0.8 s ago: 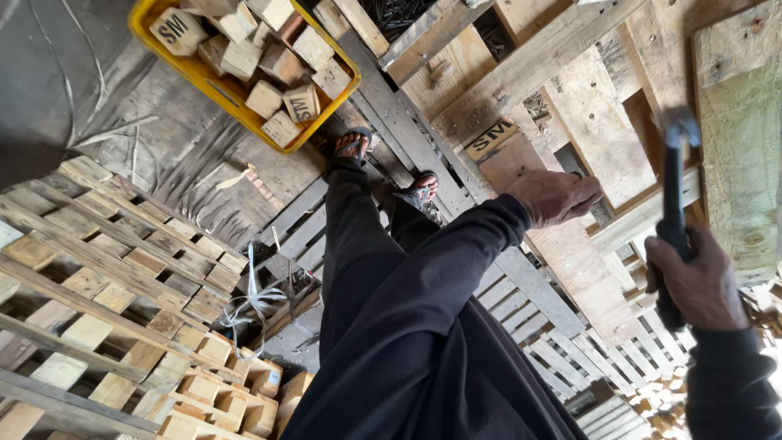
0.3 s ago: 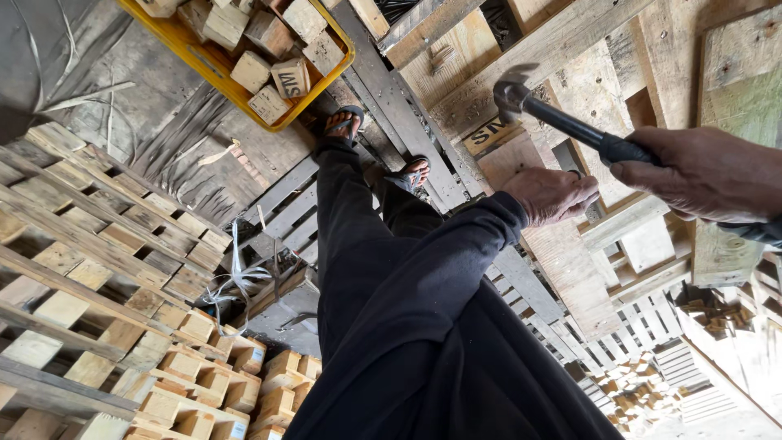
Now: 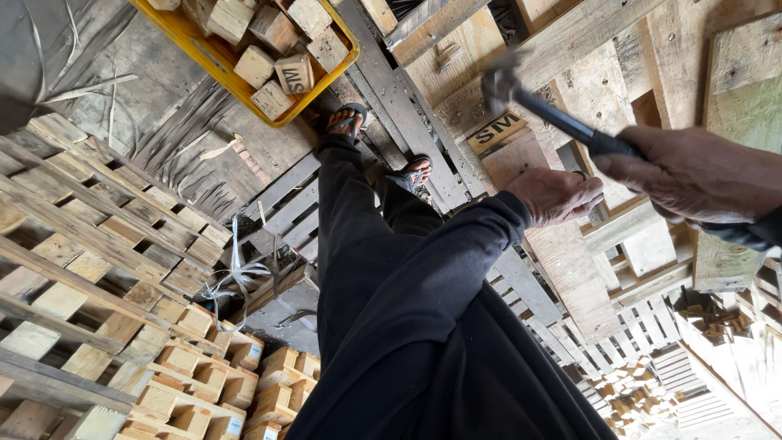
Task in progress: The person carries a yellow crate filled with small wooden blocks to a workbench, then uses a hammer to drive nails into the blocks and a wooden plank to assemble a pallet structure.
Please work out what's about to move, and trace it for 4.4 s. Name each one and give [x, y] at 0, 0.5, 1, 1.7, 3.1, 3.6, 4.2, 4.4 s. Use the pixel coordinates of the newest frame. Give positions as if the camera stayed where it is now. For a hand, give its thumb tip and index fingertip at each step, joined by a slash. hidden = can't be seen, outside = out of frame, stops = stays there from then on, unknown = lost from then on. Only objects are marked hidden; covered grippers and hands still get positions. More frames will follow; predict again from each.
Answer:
black-handled claw hammer: [582, 133] [581, 144] [576, 149] [640, 135] [626, 243] stops
long reddish wooden plank: [558, 244] [558, 247] [555, 247] [558, 243] [540, 247] [540, 240] [535, 239] [531, 241]
small wooden block stamped SM: [494, 133] [494, 133] [494, 133] [494, 133] hidden [479, 190] [463, 185] [464, 187]
left hand: [600, 206]/[596, 187] [603, 203]/[595, 185] [601, 200]/[600, 181] [606, 196]/[600, 182] [449, 158]/[506, 114] [453, 149]/[515, 106] [442, 146]/[501, 110] [436, 154]/[495, 113]
right hand: [602, 168]/[624, 178] [600, 170]/[620, 182] [602, 179]/[622, 197] [646, 189]/[657, 195] [457, 178]/[472, 167] [435, 169]/[460, 188] [433, 190]/[449, 190] [437, 188]/[458, 177]

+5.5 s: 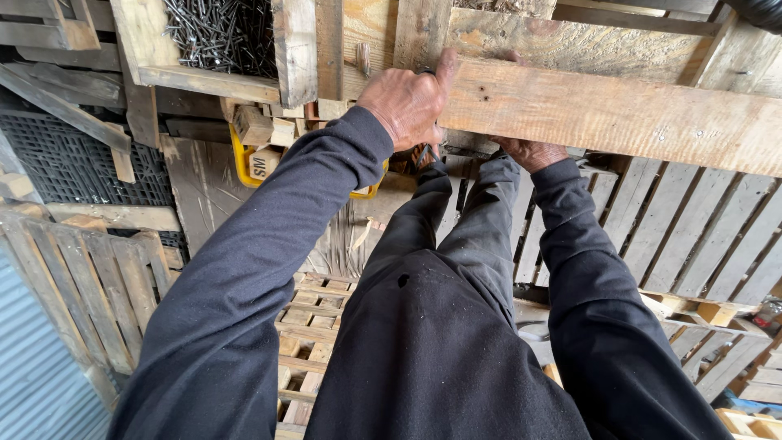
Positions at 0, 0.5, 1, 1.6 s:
long reddish wooden plank: [617, 115] [626, 109] [618, 103] [638, 111]
left hand: [441, 138]/[445, 47] [457, 82]/[443, 76] [462, 77]/[453, 103] [455, 79]/[447, 72]
right hand: [469, 125]/[511, 51] [480, 107]/[477, 92] [475, 102]/[477, 68] [467, 113]/[468, 79]

